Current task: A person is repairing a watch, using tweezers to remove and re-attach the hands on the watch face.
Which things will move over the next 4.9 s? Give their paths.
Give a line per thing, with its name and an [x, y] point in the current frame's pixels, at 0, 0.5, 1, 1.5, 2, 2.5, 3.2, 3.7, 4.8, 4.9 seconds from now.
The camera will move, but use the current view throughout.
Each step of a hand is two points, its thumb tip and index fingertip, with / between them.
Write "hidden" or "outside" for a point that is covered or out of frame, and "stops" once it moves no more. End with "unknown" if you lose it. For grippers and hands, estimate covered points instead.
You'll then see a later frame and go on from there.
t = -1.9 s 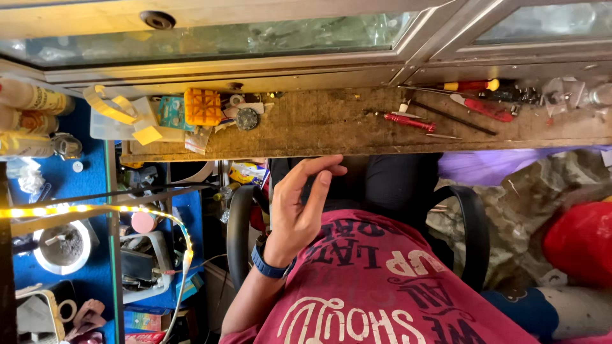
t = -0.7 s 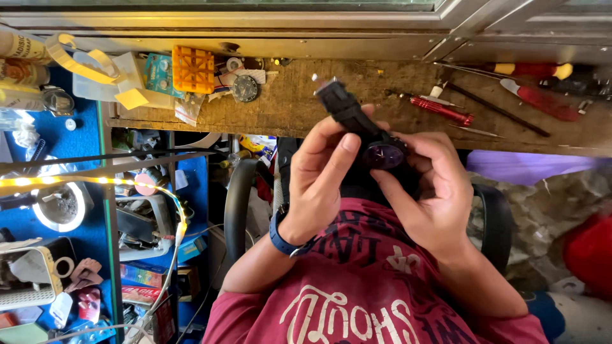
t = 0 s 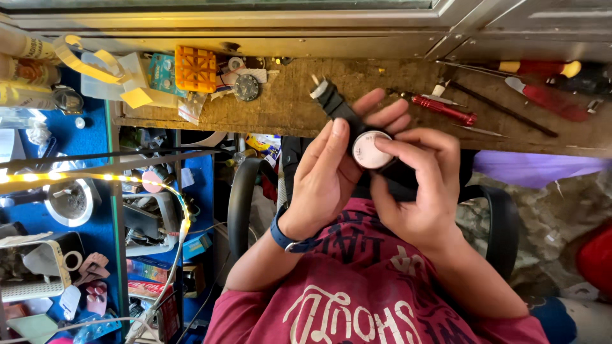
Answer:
black wristwatch: [373, 150] [340, 137] [355, 133] [360, 136] [362, 137] [371, 135] [364, 127] [362, 126] stops
round metal watch case back: [373, 150] [341, 137] [355, 133] [360, 136] [365, 139] [373, 138] [375, 140] [512, 93] [499, 96] [499, 96]
red-handled case knife: [549, 99] [549, 99] [554, 96] [431, 146] [382, 129] [388, 130] [411, 151] [549, 119] [551, 98] [551, 98]
left hand: [340, 125]/[377, 94] [319, 119]/[358, 105] [330, 108]/[376, 111] [335, 115]/[380, 116] [348, 111]/[379, 119] [367, 111]/[371, 132] [332, 110]/[381, 108] [357, 129]/[381, 94] [361, 125]/[376, 110] [359, 125]/[374, 110]
right hand: [383, 168]/[385, 141] [458, 136]/[462, 124] [556, 98]/[559, 90] [425, 143]/[423, 131] [393, 134]/[392, 131] [393, 139]/[392, 141] [381, 151]/[397, 146] [513, 97]/[530, 107] [580, 99]/[573, 77] [577, 101]/[569, 81]

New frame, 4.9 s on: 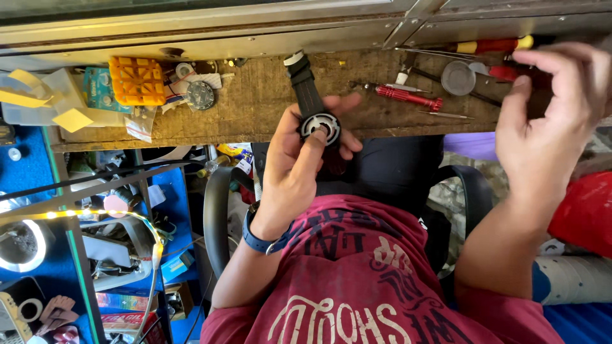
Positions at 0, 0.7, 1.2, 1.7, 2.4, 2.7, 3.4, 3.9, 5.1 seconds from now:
metal tweezers: [440, 54] [431, 53] [472, 83] [406, 104] [407, 103] [407, 97] [405, 99] [408, 100] [495, 69]
white plastic movement spacer ring: [320, 128] [322, 123] [326, 124] [329, 126] [330, 126] [332, 127] [331, 125] [334, 128] [395, 69]
left hand: [321, 126]/[335, 108] [321, 125]/[332, 99] [324, 125]/[336, 96] [328, 127]/[340, 100] [329, 128]/[341, 99] [331, 131]/[344, 102] [330, 127]/[343, 98] [331, 128]/[345, 99] [314, 152]/[318, 100]
right hand: [530, 78]/[520, 59] [436, 56]/[440, 58] [451, 93]/[476, 79] [388, 110]/[402, 103] [388, 109]/[401, 105] [390, 101]/[401, 95] [390, 102]/[396, 95] [393, 103]/[402, 98] [495, 76]/[487, 64]

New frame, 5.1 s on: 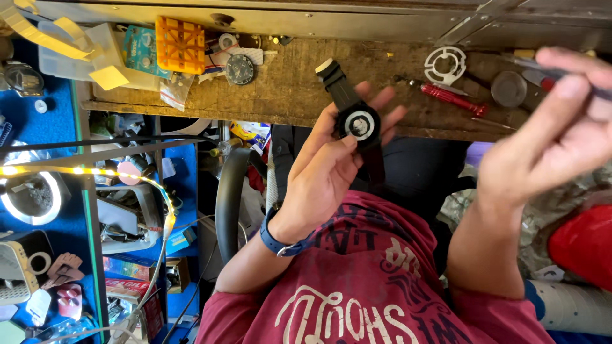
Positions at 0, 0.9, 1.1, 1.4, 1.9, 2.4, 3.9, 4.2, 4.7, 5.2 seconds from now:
black wristwatch: [360, 125] [403, 159] [395, 192] [383, 189] [368, 164] [365, 169] [376, 181] stops
metal tweezers: [564, 77] [471, 147] [447, 174] [419, 170] [446, 187] [447, 197] [413, 187] [420, 185] [412, 182] [418, 188]
left hand: [356, 141]/[367, 88] [334, 183]/[350, 190] [353, 194]/[362, 155] [371, 185]/[386, 189] [364, 175]/[367, 151] [363, 175]/[367, 172] [375, 192]/[365, 188] [372, 191]/[368, 186] stops
right hand: [577, 82]/[567, 69] [436, 180]/[421, 133] [439, 201]/[402, 163] [417, 191]/[385, 153] [395, 171]/[408, 165] [391, 178]/[399, 176] [403, 187]/[406, 185] [406, 191]/[409, 187] [403, 190]/[413, 184] [399, 189]/[409, 186]

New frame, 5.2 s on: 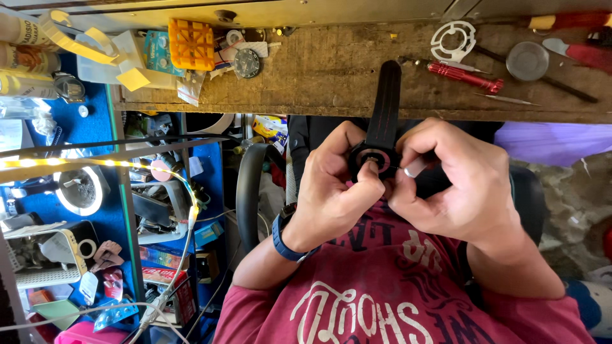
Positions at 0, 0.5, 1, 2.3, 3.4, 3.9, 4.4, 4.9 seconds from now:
metal tweezers: [418, 166] [409, 165] [431, 168] [415, 166] [418, 157] [453, 165] [442, 161] [434, 155]
right hand: [398, 168]/[408, 164] [401, 167]/[408, 160] [387, 158]/[402, 153] [393, 163]/[407, 162] [395, 165]/[404, 158] [394, 160]/[410, 156] [393, 162]/[407, 158] [391, 162]/[410, 161]

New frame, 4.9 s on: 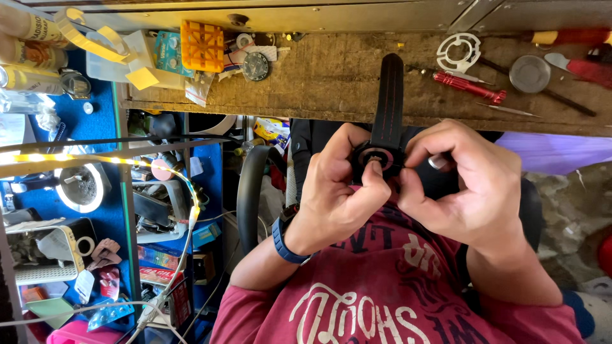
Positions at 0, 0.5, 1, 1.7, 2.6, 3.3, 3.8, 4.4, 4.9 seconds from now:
metal tweezers: [439, 161] [436, 148] [447, 140] [439, 147] [432, 149] [431, 151] [435, 151] [432, 150] [446, 142]
left hand: [374, 170]/[375, 163] [373, 171]/[370, 164] [382, 169]/[374, 164] [383, 168]/[376, 167] [374, 175]/[366, 168] [376, 168]/[366, 165] stops
right hand: [397, 167]/[415, 167] [402, 167]/[414, 162] [414, 165]/[417, 161] [413, 174]/[417, 165] [405, 175]/[411, 166] [400, 168]/[411, 163] [393, 165]/[408, 163] [406, 173]/[410, 167] [399, 166]/[404, 159]

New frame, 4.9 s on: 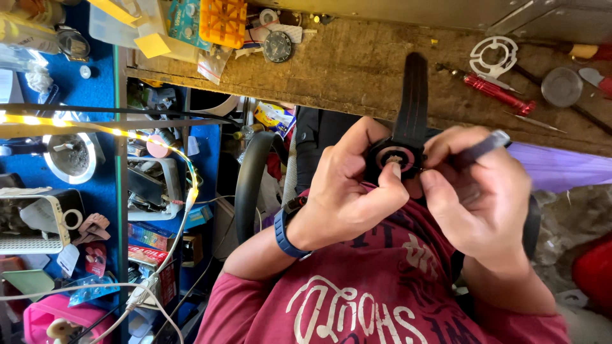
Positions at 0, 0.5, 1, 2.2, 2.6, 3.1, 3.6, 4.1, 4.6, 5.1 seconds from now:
black wristwatch: [395, 159] [405, 166] [408, 169] [410, 158] [410, 162] [409, 164] [409, 166] [407, 167] [403, 161] [402, 161]
metal tweezers: [480, 149] [475, 155] [464, 153] [501, 170] [499, 179] [482, 177] [478, 170] [460, 157] [484, 183] [494, 161]
left hand: [393, 172]/[389, 161] [403, 178]/[397, 170] [405, 182]/[398, 173] [409, 164]/[399, 164] [408, 171]/[391, 166] [408, 176]/[390, 167] [409, 176]/[391, 169] [408, 178]/[388, 172] [403, 171]/[386, 165] [401, 171]/[385, 167]
right hand: [426, 168]/[431, 162] [431, 175]/[441, 174] [439, 186]/[444, 181] [433, 161]/[446, 164] [431, 166]/[443, 167] [429, 168]/[443, 171] [431, 172]/[441, 170] [436, 179]/[439, 173] [417, 170]/[432, 169] [423, 170]/[434, 167]

